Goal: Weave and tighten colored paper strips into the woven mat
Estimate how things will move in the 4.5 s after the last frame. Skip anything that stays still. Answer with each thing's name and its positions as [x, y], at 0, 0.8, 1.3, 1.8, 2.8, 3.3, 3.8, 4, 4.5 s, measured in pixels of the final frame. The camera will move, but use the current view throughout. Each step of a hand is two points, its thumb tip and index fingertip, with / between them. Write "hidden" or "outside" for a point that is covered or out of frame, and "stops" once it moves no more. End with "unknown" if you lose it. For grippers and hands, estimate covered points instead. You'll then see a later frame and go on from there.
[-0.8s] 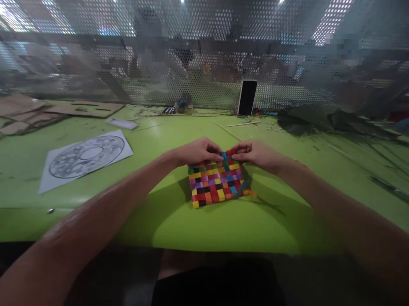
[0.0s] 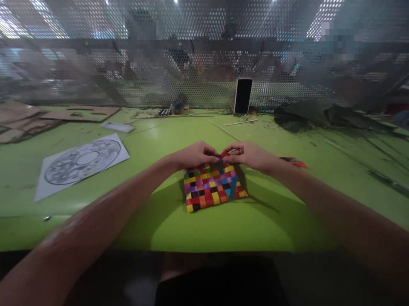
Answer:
multicolored woven paper mat: [211, 184] [212, 185] [212, 185] [211, 188] [215, 145] [215, 147] [214, 162] [214, 166] [213, 170]
left hand: [221, 160]/[219, 164] [222, 161]/[220, 164] [222, 161]/[220, 164] [223, 162]/[223, 165] [207, 124]/[208, 124] [213, 130]/[218, 130] [212, 144]/[212, 144] stops
right hand: [223, 160]/[222, 156] [222, 162]/[228, 163] [221, 161]/[227, 161] [219, 162]/[230, 162] [231, 137]/[241, 137] [230, 135]/[234, 137] [234, 145]/[238, 153] [237, 150]/[243, 158] [233, 152]/[242, 162]

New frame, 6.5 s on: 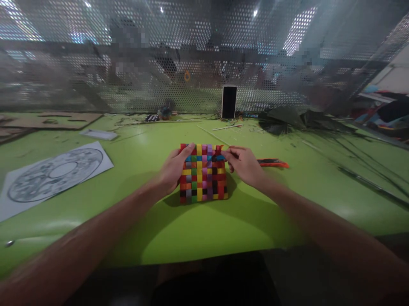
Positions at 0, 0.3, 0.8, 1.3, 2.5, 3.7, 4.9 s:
left hand: [195, 145]/[198, 151] [199, 148]/[200, 154] [211, 160]/[207, 156] [211, 160]/[207, 156] [211, 159]/[207, 155] [211, 164]/[207, 160] [202, 158]/[197, 160]
right hand: [219, 148]/[226, 163] [221, 152]/[227, 164] [219, 156]/[227, 165] [221, 156]/[230, 164] [219, 155]/[225, 160] [218, 160]/[217, 164] [221, 150]/[220, 160]

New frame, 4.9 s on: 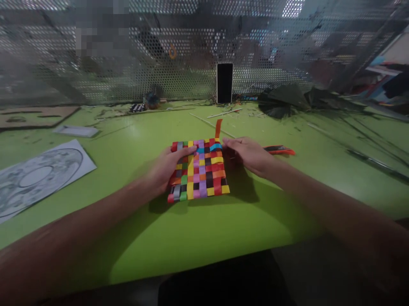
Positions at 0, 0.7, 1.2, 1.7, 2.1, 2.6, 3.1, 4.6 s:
multicolored woven paper mat: [199, 169] [199, 169] [200, 171] [200, 171] [200, 170] [203, 172] [200, 171] [210, 173]
left hand: [199, 150]/[194, 152] [197, 151]/[192, 152] [201, 151]/[197, 150] [202, 153]/[198, 151] [198, 152]/[194, 151] [206, 156]/[202, 151] [202, 155]/[197, 151] [208, 164]/[208, 156]
right hand: [219, 140]/[220, 152] [216, 144]/[218, 155] [215, 147]/[224, 158] [215, 147]/[223, 158] [217, 145]/[225, 158] [212, 151]/[219, 156] [216, 150]/[224, 159] [213, 158]/[209, 155]

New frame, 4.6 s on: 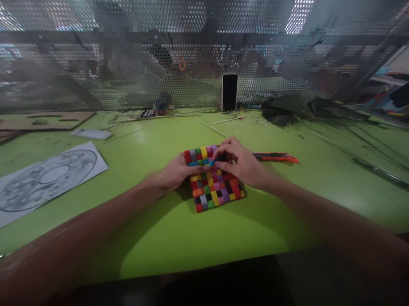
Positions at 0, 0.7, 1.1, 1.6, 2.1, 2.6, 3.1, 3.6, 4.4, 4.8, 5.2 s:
right hand: [217, 163]/[214, 160] [215, 161]/[222, 163] [218, 160]/[225, 162] [217, 160]/[218, 165] [220, 164]/[223, 168] [219, 164]/[221, 166] [221, 163]/[223, 164] [221, 163]/[222, 167] [220, 158]/[218, 160] stops

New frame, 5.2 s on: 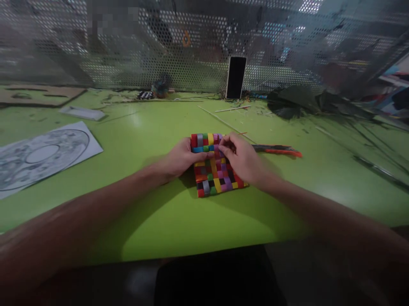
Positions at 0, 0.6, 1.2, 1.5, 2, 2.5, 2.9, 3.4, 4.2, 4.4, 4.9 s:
multicolored woven paper mat: [218, 164] [214, 161] [215, 161] [216, 161] [217, 163] [215, 163] [220, 163] [214, 164] [214, 149] [219, 140] [220, 128]
left hand: [219, 156]/[219, 149] [212, 144]/[210, 145] [211, 142]/[210, 144] [216, 144]/[213, 144] [214, 145]/[212, 146] [210, 146]/[210, 147] [214, 154]/[213, 148] [215, 146]/[212, 145] [208, 142]/[208, 138] [207, 140]/[206, 138] [211, 155]/[209, 150]
right hand: [220, 145]/[222, 150] [231, 142]/[240, 149] [227, 142]/[226, 142] [227, 138]/[226, 142] [227, 144]/[228, 138] [225, 146]/[224, 137] [235, 133]/[245, 130] [240, 130]/[243, 123] [235, 131]/[238, 134] [239, 126]/[241, 124] [240, 123]/[245, 125]

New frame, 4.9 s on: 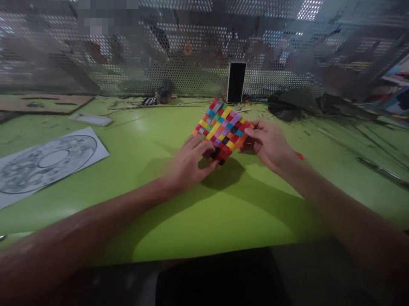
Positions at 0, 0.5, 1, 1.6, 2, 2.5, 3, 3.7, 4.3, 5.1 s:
multicolored woven paper mat: [221, 132] [216, 137] [216, 132] [215, 120] [215, 122] [213, 123] [214, 125] [216, 124] [211, 129] [204, 129]
left hand: [213, 158]/[210, 153] [214, 165]/[207, 166] [213, 159]/[203, 158] [206, 146]/[203, 148] [204, 142]/[203, 146] [210, 146]/[204, 143] [209, 150]/[205, 149] [212, 152]/[208, 147] [215, 153]/[211, 153] [217, 158]/[216, 167]
right hand: [240, 127]/[246, 128] [233, 136]/[238, 135] [239, 137]/[239, 133] [237, 139]/[238, 135] [236, 141]/[234, 135] [233, 141]/[231, 138] [230, 146]/[229, 129] [233, 143]/[232, 127] [233, 134]/[235, 118] [228, 144]/[231, 135]

